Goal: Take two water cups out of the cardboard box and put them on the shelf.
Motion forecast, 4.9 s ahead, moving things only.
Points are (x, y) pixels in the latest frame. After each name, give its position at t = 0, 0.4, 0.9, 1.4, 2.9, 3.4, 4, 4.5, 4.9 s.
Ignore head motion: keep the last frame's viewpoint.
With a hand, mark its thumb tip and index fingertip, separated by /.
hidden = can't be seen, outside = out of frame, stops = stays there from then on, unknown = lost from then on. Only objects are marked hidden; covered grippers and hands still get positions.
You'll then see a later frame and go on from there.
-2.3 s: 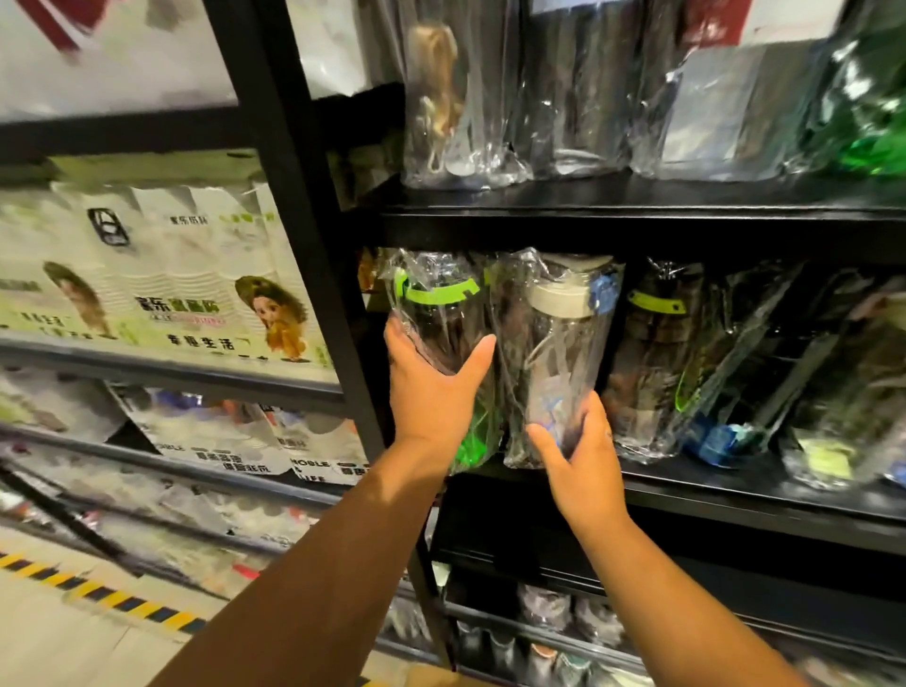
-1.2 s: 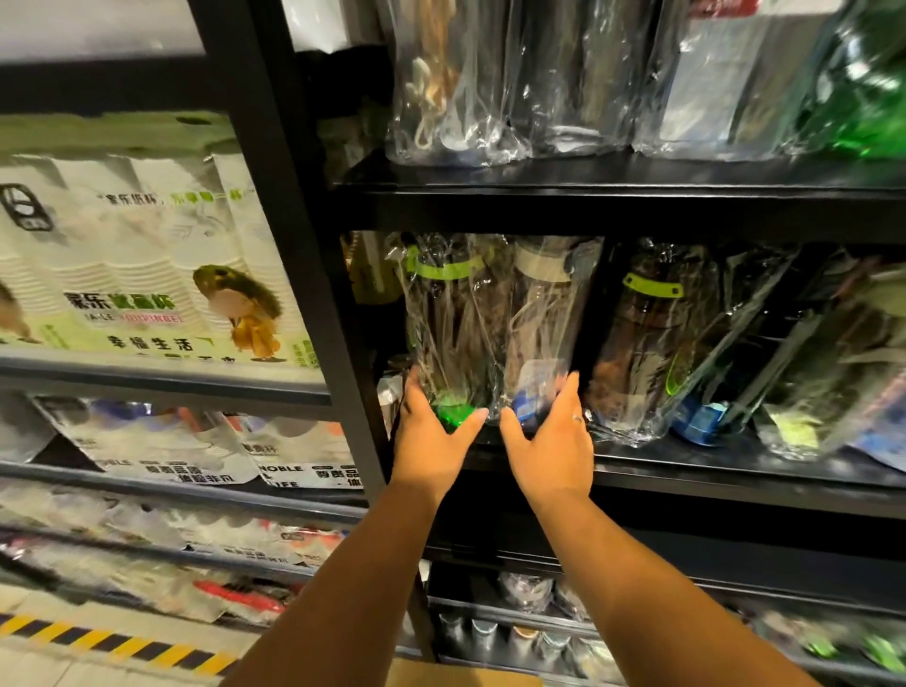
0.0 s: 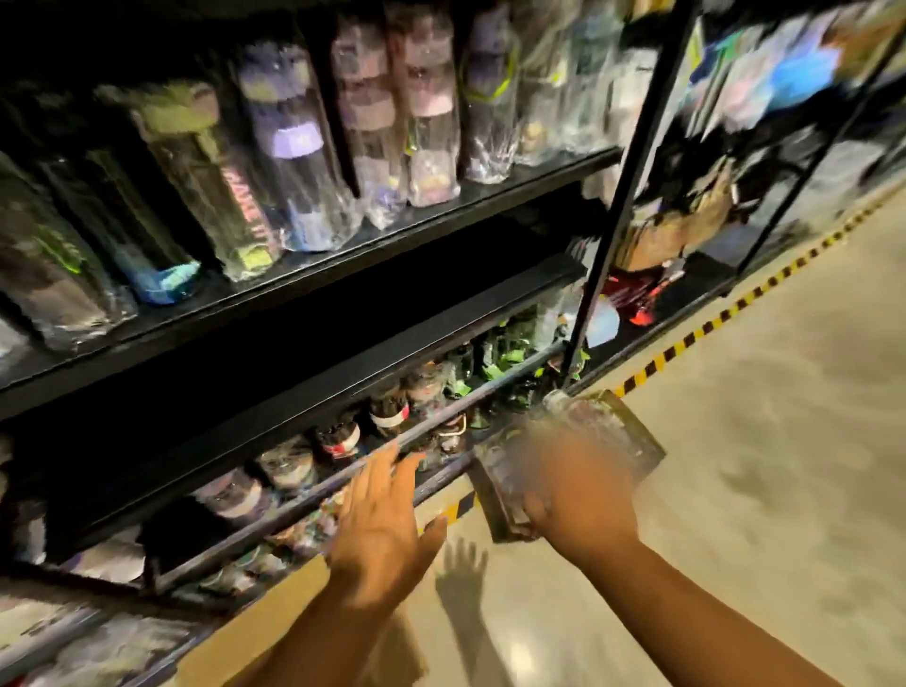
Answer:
clear bottle with beige lid and printed logo: hidden (574, 424) (574, 424) (574, 424) (485, 485) (481, 502) (484, 430) (509, 333) (519, 307)
black bottle with lime band: hidden hidden hidden (517, 446) (517, 446) (517, 451) (536, 385) (561, 303) (560, 266)
left hand: (447, 508)/(417, 445) (621, 463)/(585, 432) (599, 398)/(585, 370) (573, 444)/(553, 430) (500, 451)/(480, 474) (486, 468)/(463, 485) (492, 389)/(464, 392) (536, 283)/(493, 288) (550, 264)/(509, 269)
right hand: (522, 481)/(539, 424) (687, 506)/(710, 468) (646, 403)/(661, 382) (586, 431)/(601, 409) (513, 467)/(535, 443) (510, 471)/(532, 440) (542, 404)/(542, 366) (575, 324)/(557, 291) (566, 289)/(569, 271)

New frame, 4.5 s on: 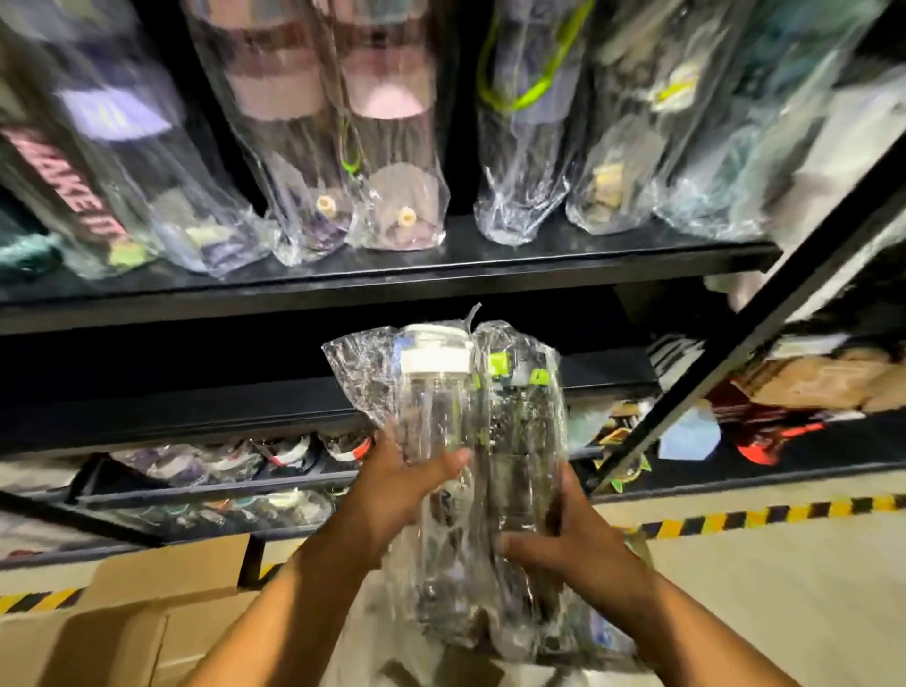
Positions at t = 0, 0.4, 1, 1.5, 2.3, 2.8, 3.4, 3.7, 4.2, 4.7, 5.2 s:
clear bottle with beige lid and printed logo: (439, 475) (522, 420) (552, 388) (552, 347) (556, 302) (573, 298) hidden hidden hidden hidden (573, 321)
black bottle with lime band: (521, 482) (602, 387) (622, 321) (627, 316) (630, 303) (638, 300) hidden hidden hidden hidden (632, 324)
clear bottle with cream lid and orange marks: (520, 581) (520, 581) (520, 581) (520, 581) (520, 581) (520, 581) (520, 581) (520, 581) (517, 573) (527, 559) (506, 510)
clear bottle with red lid and handle: (597, 582) (597, 582) (597, 582) (597, 582) (597, 582) (597, 582) (597, 582) (597, 582) (595, 577) (605, 580) (585, 550)
left hand: (469, 448)/(427, 408) (548, 403)/(498, 372) (571, 370)/(522, 346) (562, 328)/(545, 337) (571, 364)/(536, 339) (580, 367)/(548, 343) (562, 588)/(532, 536) (544, 615)/(500, 568) (536, 608)/(497, 564) (545, 599)/(513, 553) (534, 547)/(494, 490)
right hand: (499, 548)/(516, 464) (578, 436)/(605, 406) (593, 351)/(645, 326) (593, 356)/(631, 353) (599, 356)/(642, 343) (598, 360)/(650, 343) (584, 599)/(609, 567) (586, 621)/(614, 593) (576, 620)/(619, 601) (588, 614)/(620, 609) (541, 603)/(578, 583)

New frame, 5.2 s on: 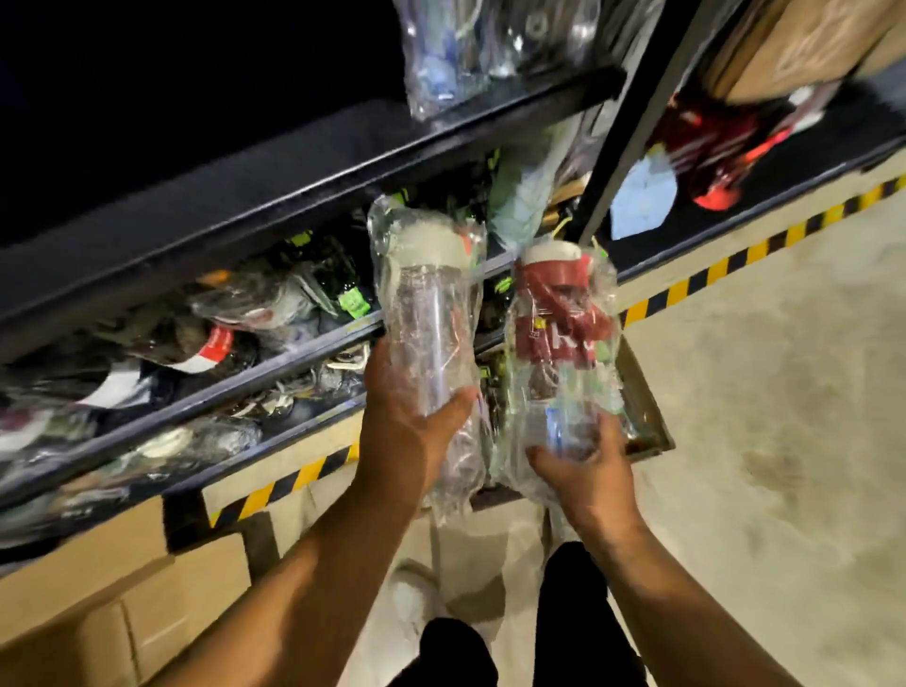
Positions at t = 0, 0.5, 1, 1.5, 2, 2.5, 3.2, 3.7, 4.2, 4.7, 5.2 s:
clear bottle with cream lid and orange marks: (432, 347) (170, 180) (106, 125) (133, 129) (90, 27) (122, 16) (124, 13) outside outside outside outside
clear bottle with red lid and handle: (562, 361) (481, 229) (283, 49) outside outside outside outside outside outside outside outside
left hand: (487, 382)/(403, 323) (295, 291)/(189, 214) (199, 191)/(47, 108) (215, 188)/(86, 129) (186, 87)/(25, 52) (240, 128)/(99, 92) (254, 150)/(139, 116) (268, 161)/(147, 122) (241, 141)/(163, 123) (230, 108)/(160, 105) (185, 115)/(107, 115)
right hand: (519, 450)/(563, 406) (393, 401)/(452, 300) (255, 190)/(289, 92) (280, 133)/(351, 61) (290, 155)/(376, 64) (299, 156)/(367, 78) (314, 146)/(360, 86) (312, 138)/(372, 84) (307, 145)/(377, 73) (305, 142)/(377, 73) (303, 143)/(370, 79)

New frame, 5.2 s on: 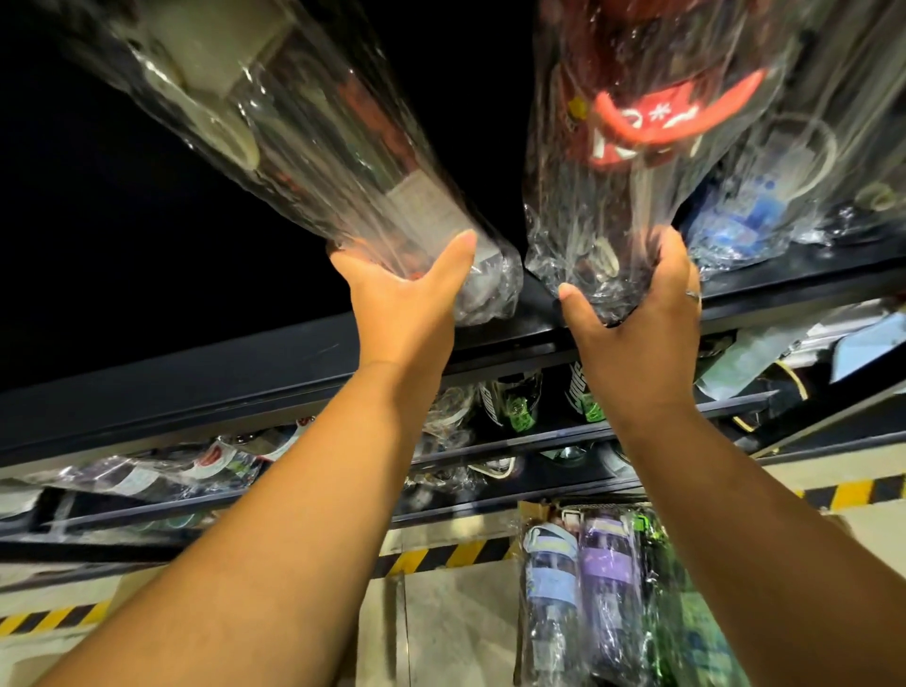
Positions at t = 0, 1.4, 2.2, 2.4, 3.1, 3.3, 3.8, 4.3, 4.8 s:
clear bottle with cream lid and orange marks: (333, 142) (360, 154) (423, 142) (422, 143) (412, 162) stops
clear bottle with red lid and handle: (637, 128) (364, 212) stops
clear bottle with pale blue band: (552, 601) (552, 601) (552, 601) (552, 601) (552, 601) (552, 601) (553, 591) (559, 613) (445, 567)
tall lime green bottle: (697, 616) (697, 616) (697, 616) (697, 616) (697, 616) (697, 616) (701, 608) (701, 628) (550, 661)
left hand: (466, 249)/(403, 244) (462, 262)/(384, 238) (521, 278)/(438, 257) (507, 298)/(415, 250) (632, 624)/(591, 550) (620, 635)/(558, 568) (578, 634)/(518, 598) (599, 654)/(537, 617) (469, 634)/(431, 549)
right hand: (567, 285)/(655, 229) (502, 314)/(510, 285) (552, 345)/(551, 319) (575, 352)/(574, 322) (713, 609)/(726, 569) (728, 654)/(758, 606) (668, 632)/(740, 606) (665, 645)/(704, 628) outside/(583, 615)

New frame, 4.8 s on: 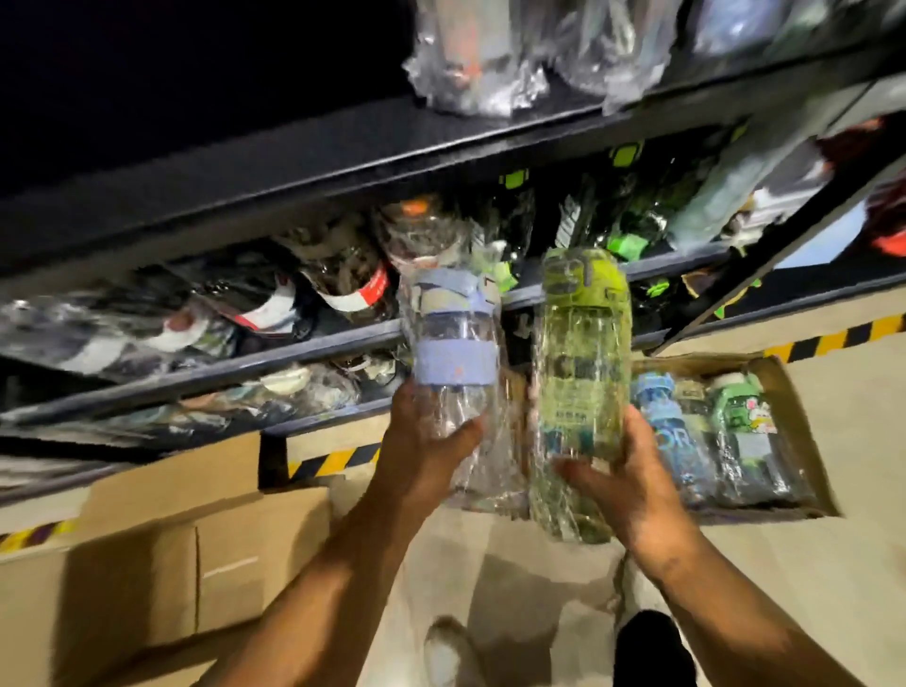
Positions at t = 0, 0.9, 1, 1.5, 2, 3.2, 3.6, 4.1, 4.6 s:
clear bottle with pale blue band: (457, 375) (39, 86) (35, 89) (48, 28) (104, 25) hidden hidden hidden hidden
tall lime green bottle: (580, 390) outside outside outside outside hidden hidden hidden hidden
left hand: (486, 423)/(439, 371) (126, 157)/(42, 114) (125, 165)/(44, 117) (148, 121)/(49, 65) (221, 122)/(92, 48) (533, 481)/(491, 421) (646, 482)/(602, 439) (608, 460)/(541, 437) (619, 463)/(560, 444)
right hand: (555, 472)/(583, 408) (190, 136)/outside (188, 102)/outside (282, 99)/(382, 5) (286, 108)/(386, 17) (599, 492)/(634, 465) (734, 463)/(781, 437) (726, 460)/(783, 447) (727, 468)/(768, 444)

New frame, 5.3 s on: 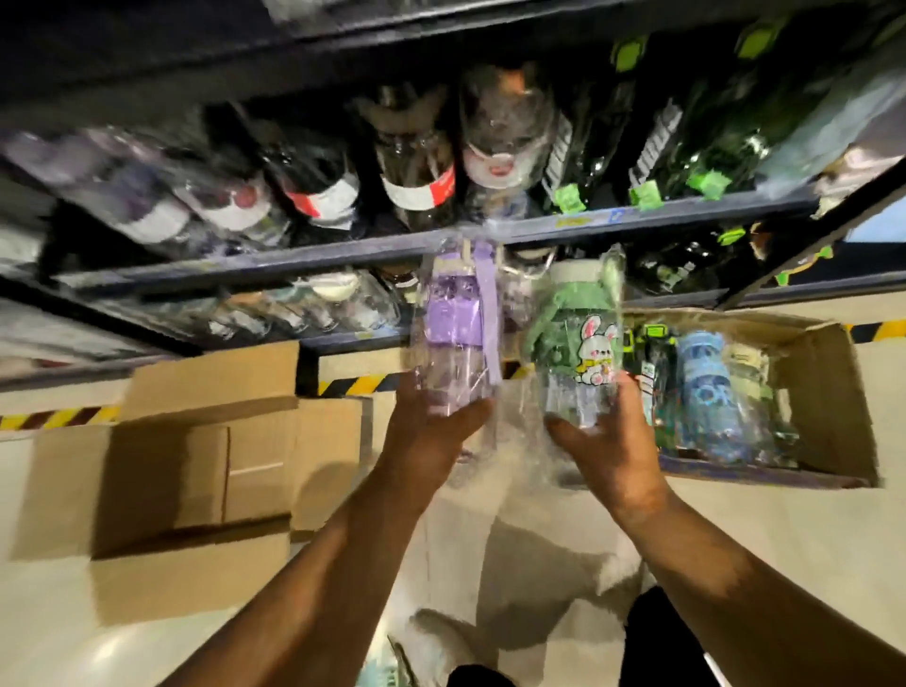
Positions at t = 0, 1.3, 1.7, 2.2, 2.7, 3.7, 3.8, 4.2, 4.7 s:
purple bottle: (457, 340) outside outside outside outside outside outside hidden hidden
green bottle with rabbit picture: (580, 361) outside outside outside outside outside outside hidden hidden
left hand: (494, 403)/(450, 366) outside outside outside outside (175, 202)/(87, 98) (223, 255)/(164, 167) (520, 403)/(495, 329) (706, 411)/(672, 359)
right hand: (547, 422)/(582, 374) outside outside outside outside (219, 198)/(257, 119) (280, 251)/(319, 188) (588, 414)/(634, 371) (721, 404)/(768, 377)

